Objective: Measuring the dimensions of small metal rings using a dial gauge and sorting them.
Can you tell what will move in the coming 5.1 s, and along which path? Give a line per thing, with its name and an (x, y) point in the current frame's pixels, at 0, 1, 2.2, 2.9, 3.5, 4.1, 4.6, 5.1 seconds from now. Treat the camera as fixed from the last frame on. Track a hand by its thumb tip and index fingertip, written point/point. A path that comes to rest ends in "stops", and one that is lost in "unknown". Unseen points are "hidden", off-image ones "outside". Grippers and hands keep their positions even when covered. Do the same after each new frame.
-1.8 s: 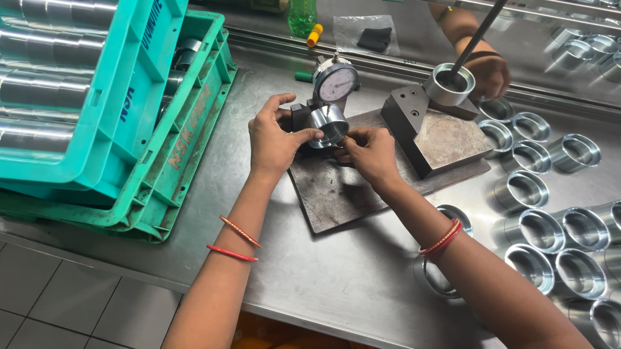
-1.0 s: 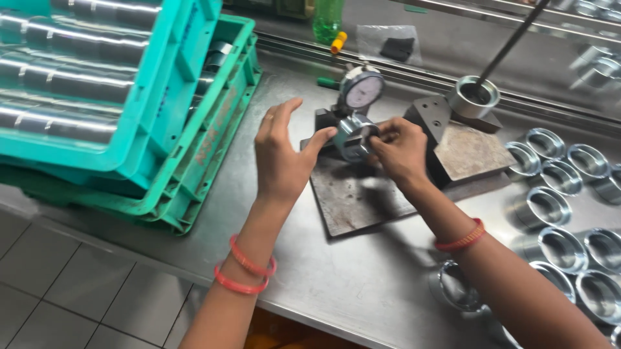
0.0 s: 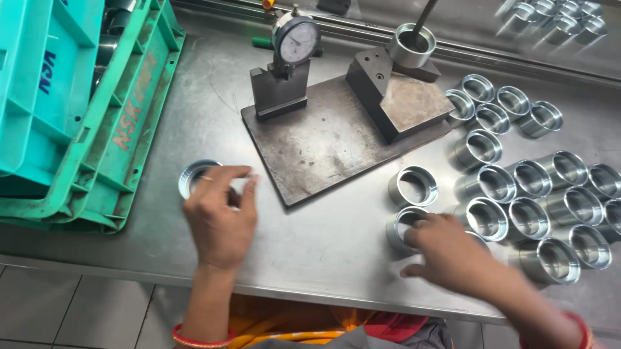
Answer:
shiny metal ring: (408, 229) (256, 92) (283, 81) (289, 80) (260, 221) (202, 204) (176, 184) (176, 184)
shiny metal ring: (414, 188) (414, 188) (414, 188) (414, 188) (414, 188) (394, 174) (375, 162) (263, 99)
left hand: (250, 175)/(241, 169) (247, 111)/(244, 80) (279, 96)/(248, 56) (289, 93)/(253, 62) (231, 212)/(207, 182) (198, 182)/(212, 162) (269, 165)/(271, 130) (250, 118)/(242, 101)
right hand: (410, 262)/(409, 243) (276, 98)/(274, 89) (297, 96)/(297, 96) (303, 93)/(305, 84) (277, 203)/(278, 199) (364, 197)/(385, 188) (378, 184)/(378, 177) (276, 106)/(270, 84)

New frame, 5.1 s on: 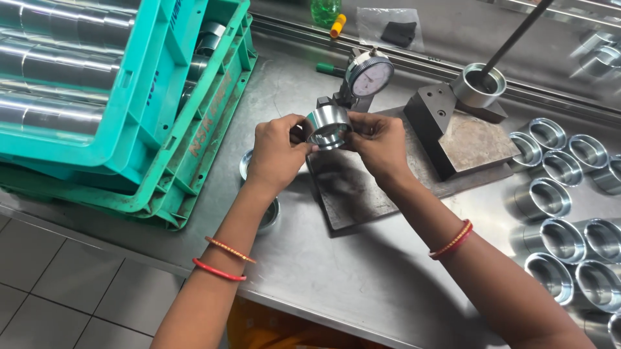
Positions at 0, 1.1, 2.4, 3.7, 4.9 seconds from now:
shiny metal ring: (267, 212) (267, 212) (267, 212) (240, 224) (236, 186)
shiny metal ring: (328, 127) (346, 120) (335, 218) (272, 236) (267, 225)
shiny metal ring: hidden hidden hidden (492, 343) (327, 132)
left hand: (316, 146)/(311, 128) (344, 129)/(323, 93) (288, 212)/(269, 181) (286, 219)/(282, 198) (312, 149)/(306, 125)
right hand: (340, 136)/(338, 115) (356, 129)/(354, 128) (351, 205)/(344, 200) outside/(482, 331) (339, 139)/(340, 134)

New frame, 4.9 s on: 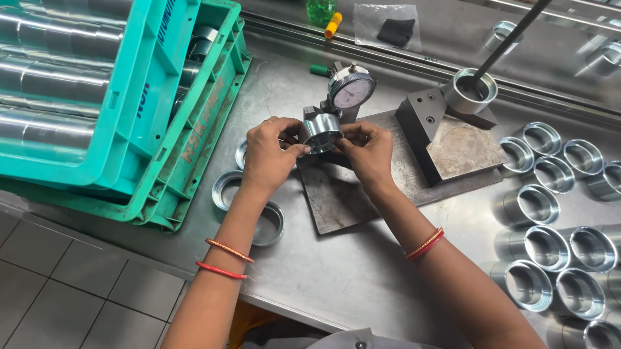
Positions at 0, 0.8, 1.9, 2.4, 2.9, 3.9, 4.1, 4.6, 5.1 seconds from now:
shiny metal ring: (264, 223) (264, 223) (264, 223) (264, 223) (266, 220) (272, 190) (252, 184) stops
shiny metal ring: (321, 133) (338, 128) (340, 130) (330, 227) (286, 263) (275, 226) stops
shiny metal ring: (525, 285) (525, 285) (525, 285) (525, 285) (525, 285) (481, 292) (407, 253) (318, 148) (323, 133)
left hand: (307, 148)/(302, 125) (335, 135)/(312, 90) (340, 135)/(314, 91) (286, 209)/(276, 179) (290, 251)/(279, 179) (301, 209)/(290, 163) (338, 231)/(338, 192) (305, 164)/(300, 139) (311, 154)/(299, 110)
right hand: (336, 138)/(336, 133) (349, 133)/(349, 130) (351, 131)/(354, 124) (340, 213)/(338, 209) (289, 253)/(303, 247) (464, 309)/(478, 298) (409, 276)/(414, 256) (333, 155)/(333, 134) (338, 140)/(338, 134)

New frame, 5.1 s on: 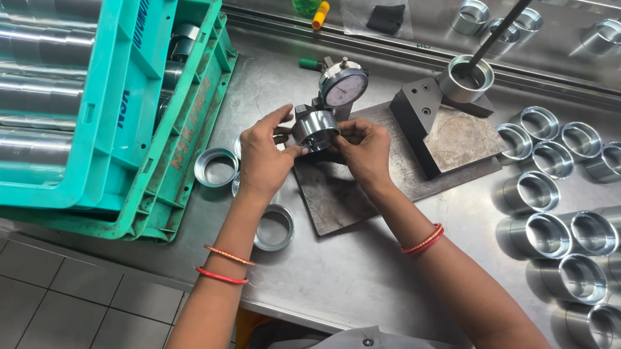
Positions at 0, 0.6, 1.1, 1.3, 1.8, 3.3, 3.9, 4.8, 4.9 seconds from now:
shiny metal ring: (273, 228) (273, 228) (273, 228) (273, 228) (273, 228) (235, 245) (229, 232) (214, 232) (214, 232)
shiny metal ring: (316, 129) (329, 126) (331, 125) (331, 125) (331, 125) (300, 288) (257, 259) stops
shiny metal ring: (542, 236) (542, 236) (542, 236) (542, 236) (542, 236) (542, 236) (542, 236) (377, 223) (353, 204)
left hand: (305, 152)/(290, 106) (325, 140)/(298, 88) (327, 138)/(299, 85) (328, 137)/(300, 86) (329, 136)/(301, 84) (223, 239)/(212, 196) (228, 224)/(226, 198) (351, 250)/(357, 205) (333, 223)/(344, 201)
right hand: (333, 135)/(332, 129) (344, 135)/(342, 129) (346, 136)/(343, 132) (346, 137)/(344, 132) (345, 138)/(345, 132) (310, 272)/(312, 267) (367, 236)/(366, 217) (387, 253)/(380, 228) (364, 231)/(357, 208)

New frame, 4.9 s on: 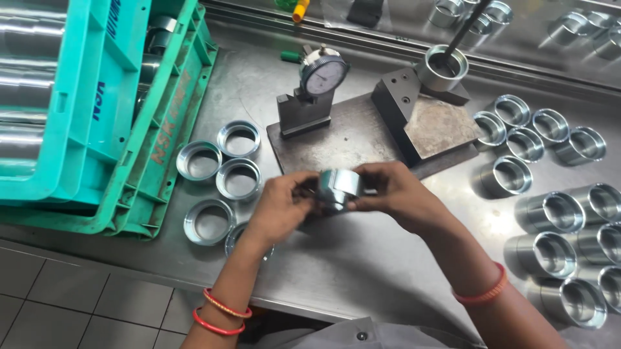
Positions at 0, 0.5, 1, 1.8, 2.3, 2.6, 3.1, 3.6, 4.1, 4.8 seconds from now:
shiny metal ring: (245, 243) (245, 243) (245, 243) (245, 243) (245, 243) (245, 243) (245, 243) (241, 251) (235, 236) (224, 220)
shiny metal ring: (339, 188) (290, 124) (297, 117) (308, 116) (311, 116) (312, 117) (315, 113) (307, 268) (271, 268) (256, 258)
left hand: (319, 207)/(329, 186) (273, 138)/(269, 118) (292, 135)/(269, 89) (307, 124)/(275, 74) (312, 123)/(275, 75) (312, 122)/(276, 74) (316, 121)/(272, 76) (264, 233)/(233, 166) (253, 226)/(241, 162) (253, 201)/(251, 156)
right hand: (349, 212)/(342, 191) (310, 131)/(306, 117) (316, 124)/(314, 119) (320, 134)/(317, 123) (322, 135)/(319, 123) (323, 130)/(325, 111) (331, 112)/(330, 102) (310, 253)/(312, 247) (277, 256)/(283, 248) (480, 196)/(496, 184)

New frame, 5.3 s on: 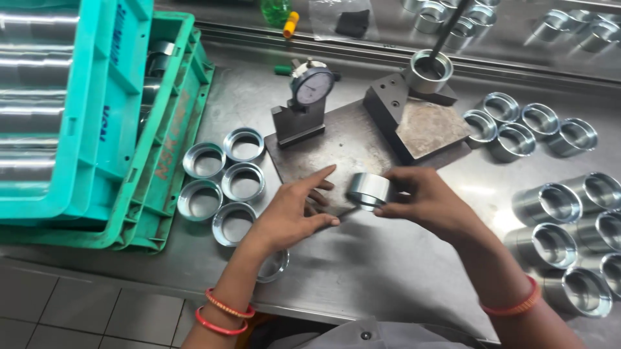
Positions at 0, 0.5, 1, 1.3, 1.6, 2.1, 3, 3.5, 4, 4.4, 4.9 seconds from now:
shiny metal ring: (235, 224) (235, 224) (235, 224) (235, 224) (235, 224) (235, 224) (235, 224) (228, 223) (198, 251) (195, 246) (200, 206)
shiny metal ring: (271, 263) (271, 263) (271, 263) (271, 263) (271, 263) (271, 263) (271, 263) (265, 261) (248, 263) (244, 231) (247, 229)
shiny metal ring: (369, 191) (288, 137) (288, 131) (293, 129) (297, 127) (301, 126) (306, 123) (319, 180) (289, 247) (285, 273) (278, 267)
left hand: (338, 224)/(336, 170) (278, 157)/(268, 134) (279, 147)/(259, 111) (289, 144)/(259, 99) (294, 139)/(262, 94) (300, 135)/(265, 90) (308, 131)/(270, 88) (271, 249)/(251, 213) (233, 255)/(216, 253) (231, 232)/(211, 244) (227, 217)/(213, 237)
right hand: (377, 215)/(374, 198) (304, 138)/(302, 128) (304, 136)/(307, 133) (309, 135)/(309, 132) (312, 135)/(311, 133) (314, 134)/(313, 133) (319, 124)/(319, 114) (330, 163)/(325, 154) (297, 229)/(301, 224) (295, 258)/(301, 251) (478, 151)/(477, 137)

